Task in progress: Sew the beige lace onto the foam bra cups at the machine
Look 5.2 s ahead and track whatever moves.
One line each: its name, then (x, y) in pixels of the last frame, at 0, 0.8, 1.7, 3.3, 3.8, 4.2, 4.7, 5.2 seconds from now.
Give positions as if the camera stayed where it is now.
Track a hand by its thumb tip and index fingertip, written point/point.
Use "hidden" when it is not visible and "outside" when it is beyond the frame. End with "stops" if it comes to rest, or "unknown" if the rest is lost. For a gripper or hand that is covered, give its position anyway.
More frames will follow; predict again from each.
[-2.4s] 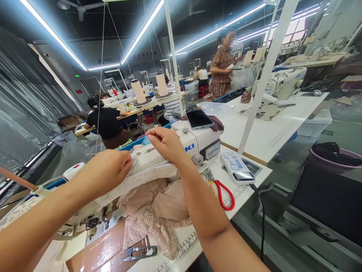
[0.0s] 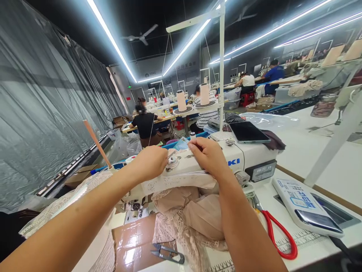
beige lace piece with foam bra cup: (103, 253) (103, 253) (103, 253) (103, 253) (92, 254) (100, 270) outside (105, 268)
black thread snips: (168, 254) (168, 254) (168, 254) (168, 254) (168, 254) (168, 254) (161, 249) (154, 247)
left hand: (166, 159)/(162, 166) (169, 152)/(164, 158) (174, 152)/(170, 157) (168, 189)/(173, 175) outside/(95, 258) outside/(100, 270) (106, 245)/(104, 252) (105, 239)/(111, 231)

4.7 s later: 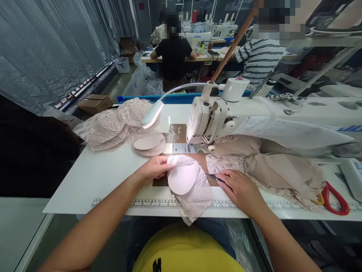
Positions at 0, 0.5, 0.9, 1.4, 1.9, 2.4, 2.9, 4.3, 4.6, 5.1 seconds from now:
beige lace piece with foam bra cup: (188, 184) (185, 180) (184, 181) (176, 175) (176, 172) (183, 173) (179, 163) (179, 148) stops
black thread snips: (217, 179) (222, 178) (237, 187) stops
left hand: (178, 164)/(172, 168) (172, 160)/(172, 155) (173, 158)/(174, 155) (163, 149)/(160, 149) (164, 151)/(160, 149) (172, 171)/(175, 162) (178, 157)/(186, 152) (180, 157)/(188, 156) (187, 162)/(187, 160) (186, 163)/(187, 160)
right hand: (222, 182)/(215, 177) (217, 176)/(212, 171) (192, 167)/(188, 152) (197, 167)/(191, 154) (201, 161)/(195, 157) (202, 161)/(194, 159) (198, 164)/(192, 164) (201, 160)/(194, 161) (197, 161)/(193, 162) (209, 153)/(208, 157)

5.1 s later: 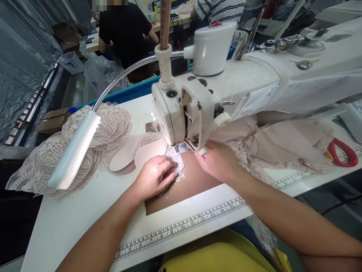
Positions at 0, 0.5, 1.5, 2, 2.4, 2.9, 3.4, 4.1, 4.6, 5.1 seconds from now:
beige lace piece with foam bra cup: (161, 159) (160, 159) (158, 157) (157, 154) (158, 152) (155, 147) (152, 143) (164, 162) (179, 176) (179, 176)
oval foam cups on sheer mesh: (122, 157) (122, 157) (122, 157) (122, 157) (122, 157) (122, 157) (122, 157) (114, 166) (110, 177) (110, 177)
left hand: (176, 174)/(177, 166) (172, 168)/(169, 174) (176, 177)/(182, 170) (172, 170)/(177, 159) (173, 169)/(177, 158) (171, 167)/(178, 159) (170, 160)/(175, 154) (169, 171)/(166, 166) (177, 172)/(179, 160) (177, 173)/(179, 157)
right hand: (199, 150)/(200, 155) (190, 171)/(182, 170) (192, 168)/(185, 168) (190, 171)/(183, 171) (190, 170)/(183, 171) (189, 164)/(181, 162) (188, 161)/(178, 157) (189, 161)/(180, 158) (189, 164)/(181, 163) (188, 164)/(184, 166)

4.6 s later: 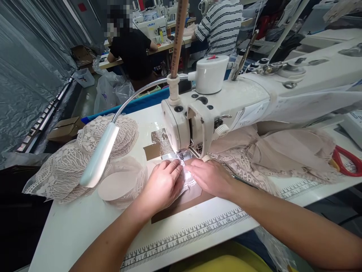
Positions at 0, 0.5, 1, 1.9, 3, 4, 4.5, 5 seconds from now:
beige lace piece with foam bra cup: (184, 184) (184, 183) (183, 182) (183, 180) (168, 166) (165, 214) (165, 223) (164, 227)
black thread snips: (245, 182) (245, 182) (245, 182) (245, 182) (245, 182) (252, 195) (256, 202) (216, 208)
left hand: (183, 179)/(184, 168) (183, 180)/(183, 164) (183, 180)/(183, 165) (179, 177)/(184, 168) (170, 162)/(170, 154) (161, 194)/(161, 173) (163, 191)/(165, 191) (165, 195)/(169, 189)
right hand: (194, 172)/(186, 171) (193, 172)/(189, 173) (202, 183)/(196, 183) (199, 182)/(193, 181) (193, 171)/(183, 165) (252, 190)/(230, 179) (273, 197)/(254, 190) (204, 200)/(205, 206)

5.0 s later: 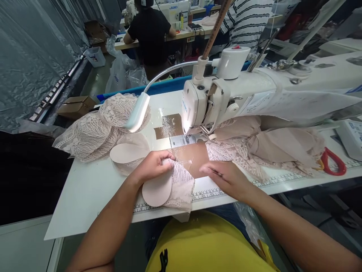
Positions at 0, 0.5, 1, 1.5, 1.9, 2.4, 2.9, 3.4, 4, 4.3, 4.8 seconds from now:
beige lace piece with foam bra cup: (169, 188) (169, 192) (170, 195) (173, 194) (174, 194) (175, 193) (175, 191) (173, 192) (175, 190) (174, 191) (181, 191)
black thread snips: (215, 172) (186, 154) (190, 166) (191, 166) (192, 160) (190, 158) (192, 160) (189, 163) (194, 163) (202, 172) (187, 159)
left hand: (172, 165)/(175, 162) (172, 170)/(174, 170) (175, 172)/(179, 166) (181, 174)/(181, 172) (184, 174)/(182, 177) (184, 167)/(178, 175) (179, 158)/(176, 164) (180, 160)/(177, 165) (176, 167)/(176, 165) (168, 169)/(159, 172) (181, 172)/(175, 174)
right hand: (205, 169)/(205, 176) (180, 158)/(185, 166) (186, 173)/(185, 172) (186, 170)/(191, 176) (185, 163)/(197, 168) (183, 160)/(183, 157) (188, 163)/(187, 160) (187, 167)/(184, 169) (187, 166)/(196, 174) (195, 175)/(197, 181) (181, 161)/(186, 169)

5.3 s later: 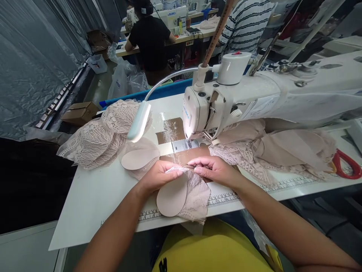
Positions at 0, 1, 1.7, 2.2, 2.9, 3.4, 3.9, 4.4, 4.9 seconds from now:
beige lace piece with foam bra cup: (182, 193) (183, 198) (188, 197) (191, 199) (186, 196) (183, 196) (182, 194) stops
black thread snips: (195, 166) (187, 171) (193, 167) (195, 172) (195, 164) (198, 159) (194, 165) (193, 165) (197, 161)
left hand: (183, 173)/(184, 178) (186, 176)/(178, 184) (171, 174)/(171, 171) unknown
right hand: (194, 169)/(187, 166) (187, 174)/(183, 173) (189, 174)/(189, 173) (189, 177)/(190, 180) (190, 170)/(194, 175) (192, 166)/(189, 168) (188, 172)/(195, 176) (187, 172)/(195, 178) (191, 164)/(195, 172)

